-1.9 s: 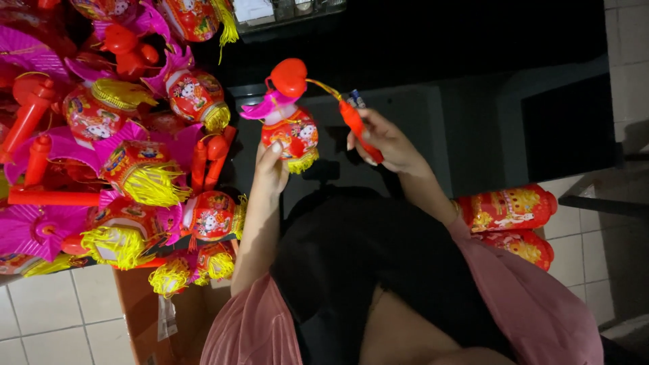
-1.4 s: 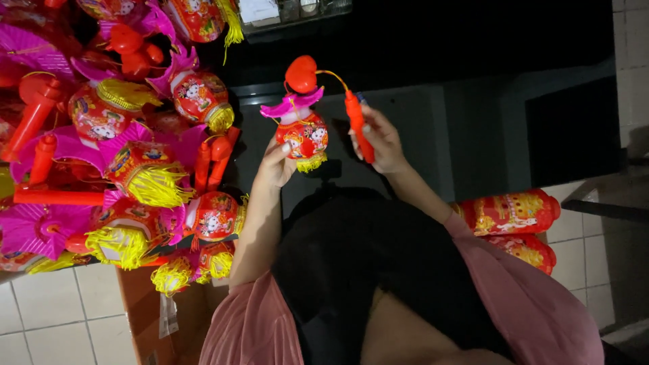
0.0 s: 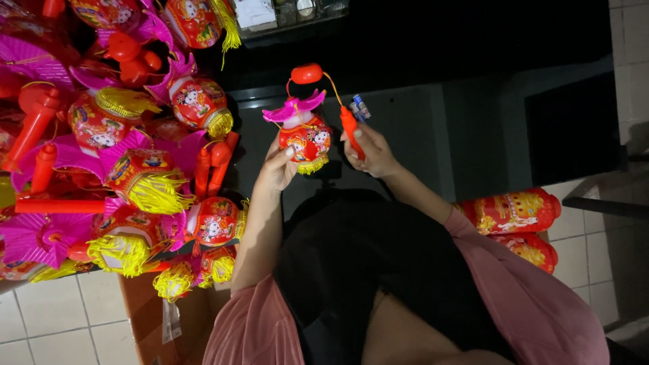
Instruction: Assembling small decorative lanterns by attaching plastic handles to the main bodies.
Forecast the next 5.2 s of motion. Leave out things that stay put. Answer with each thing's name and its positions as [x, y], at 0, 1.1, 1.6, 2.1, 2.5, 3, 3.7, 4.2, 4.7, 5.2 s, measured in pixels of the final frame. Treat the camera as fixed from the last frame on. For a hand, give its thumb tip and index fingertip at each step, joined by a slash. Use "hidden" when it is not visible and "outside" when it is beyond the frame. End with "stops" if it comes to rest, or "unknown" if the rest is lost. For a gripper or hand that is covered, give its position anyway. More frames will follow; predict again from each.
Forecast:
red toy lantern with pink roof and yellow tassel: [305, 139] [305, 137] [313, 142] [332, 154] [337, 160] [335, 159] [330, 158] [338, 140] [322, 150] [316, 147]
red plastic handle tube: [352, 134] [352, 136] [351, 137] [377, 128] [385, 130] [374, 138] [359, 134] [378, 128] [378, 159] [363, 146]
left hand: [295, 151]/[299, 123] [294, 149]/[297, 122] [304, 149]/[308, 124] [313, 157]/[321, 138] [353, 192]/[332, 135] [353, 190]/[346, 158] [344, 185]/[330, 132] [333, 162]/[317, 143] [335, 170]/[315, 124] [302, 162]/[300, 134]
right hand: [357, 130]/[343, 139] [355, 131]/[342, 141] [350, 136]/[340, 123] [353, 157]/[344, 121] [350, 154]/[354, 120] [346, 160]/[346, 141] [357, 151]/[353, 133] [374, 168]/[375, 150] [366, 165]/[362, 136] [363, 140]/[351, 135]

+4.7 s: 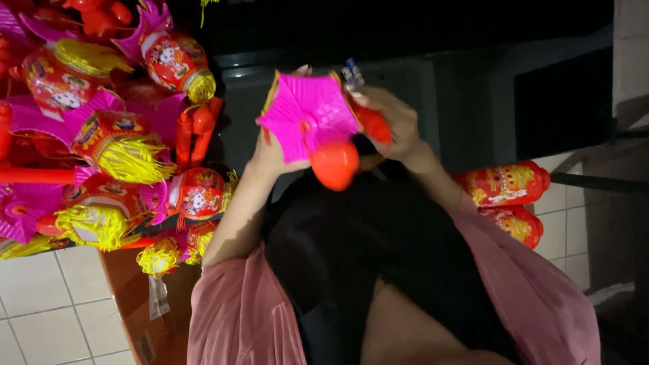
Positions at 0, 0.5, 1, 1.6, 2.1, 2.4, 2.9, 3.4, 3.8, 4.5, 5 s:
red toy lantern with pink roof and yellow tassel: [312, 114] [306, 113] [324, 119] [324, 114] [324, 116] [334, 108] [317, 119] [304, 104] [320, 125] [326, 117] [297, 109]
red plastic handle tube: [372, 124] [355, 111] [362, 115] [366, 100] [370, 113] [381, 106] [370, 113] [370, 100] [371, 113] [377, 111] [373, 104]
left hand: [326, 136]/[305, 84] [291, 130]/[287, 99] [301, 133]/[311, 103] [342, 132]/[313, 94] [301, 130]/[312, 106] [308, 124]/[310, 99] [297, 111]/[314, 104] [263, 87]/[325, 90] [313, 136]/[314, 103] [321, 128]/[290, 92] [287, 113]/[274, 91]
right hand: [360, 130]/[356, 98] [356, 105]/[343, 100] [352, 115]/[344, 104] [352, 111]/[349, 93] [362, 109]/[352, 89] [351, 115]/[356, 79] [378, 88]/[349, 94] [385, 81]/[361, 86] [377, 96]/[361, 100] [383, 147]/[379, 132] [375, 99]/[361, 88]

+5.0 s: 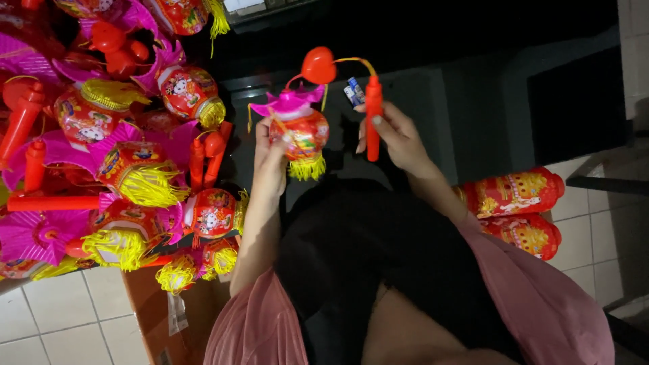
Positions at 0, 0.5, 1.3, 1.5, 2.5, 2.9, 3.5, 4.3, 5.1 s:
red toy lantern with pink roof and yellow tassel: [300, 133] [278, 125] [251, 133] stops
red plastic handle tube: [373, 123] [354, 122] [355, 117] [337, 112] [340, 109] [339, 108] [342, 108] [350, 106] [352, 102]
left hand: [291, 136]/[279, 116] [292, 129]/[253, 118] [344, 107]/[339, 90] [323, 103]/[323, 88] [319, 102]/[319, 88] [319, 100]/[318, 86] [320, 101]/[320, 87] [319, 100]/[318, 87] [319, 98]/[313, 96]
right hand: [374, 118]/[361, 108] [348, 127]/[355, 110] [353, 125]/[356, 106] [355, 122]/[349, 119] [364, 114]/[365, 132] [361, 113]/[359, 126] [361, 115]/[356, 111] [363, 111]/[366, 101] [360, 110]/[371, 106]

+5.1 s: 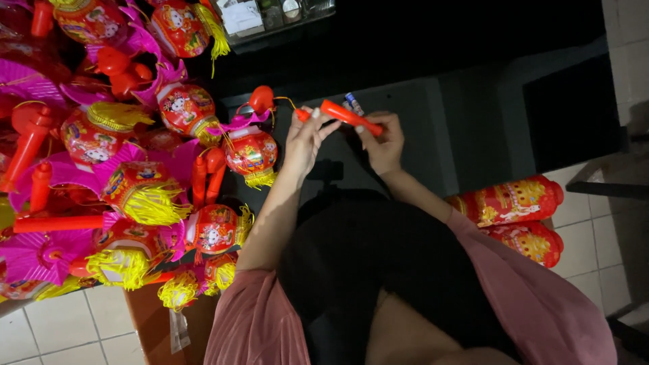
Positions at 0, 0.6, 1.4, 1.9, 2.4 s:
red plastic handle tube: [351, 118] [313, 131] [314, 134] [326, 140] [339, 151]
blue and white batteries: [353, 103] [350, 103] [348, 100] [367, 98] [349, 107]
left hand: [319, 114]/[313, 112] [303, 109]/[300, 106] [311, 109]/[311, 106] [326, 119]/[322, 116] [350, 141]/[333, 136]
right hand: [359, 125]/[369, 121] [350, 109]/[354, 96] [336, 99]/[347, 95] [368, 76]/[360, 80] [355, 89]/[352, 90]

